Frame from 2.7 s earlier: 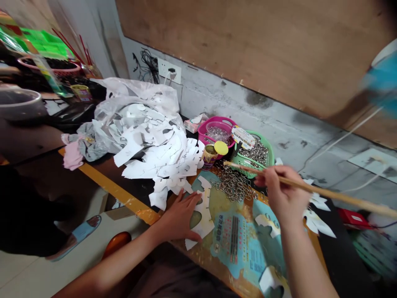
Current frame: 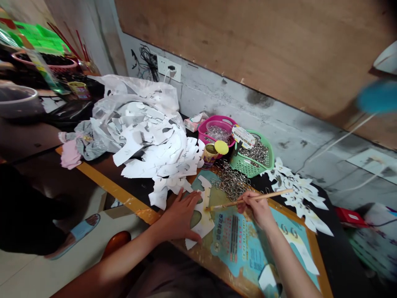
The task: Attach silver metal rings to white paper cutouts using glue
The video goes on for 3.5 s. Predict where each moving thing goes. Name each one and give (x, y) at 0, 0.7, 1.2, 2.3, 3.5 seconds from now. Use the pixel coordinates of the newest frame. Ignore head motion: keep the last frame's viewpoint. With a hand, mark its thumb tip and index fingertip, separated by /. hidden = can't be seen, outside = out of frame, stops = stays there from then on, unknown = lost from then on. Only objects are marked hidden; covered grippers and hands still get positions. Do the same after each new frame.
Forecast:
long wooden glue brush: (252, 199) (254, 206) (262, 210) (269, 196) (244, 206)
left hand: (200, 237)/(204, 200) (201, 240)/(204, 199) (203, 241)/(204, 199) (202, 239)/(204, 199) (202, 189)/(206, 181)
right hand: (242, 199)/(240, 204) (243, 203)/(240, 209) (248, 207)/(245, 212) (256, 191)/(253, 192) (232, 199)/(229, 198)

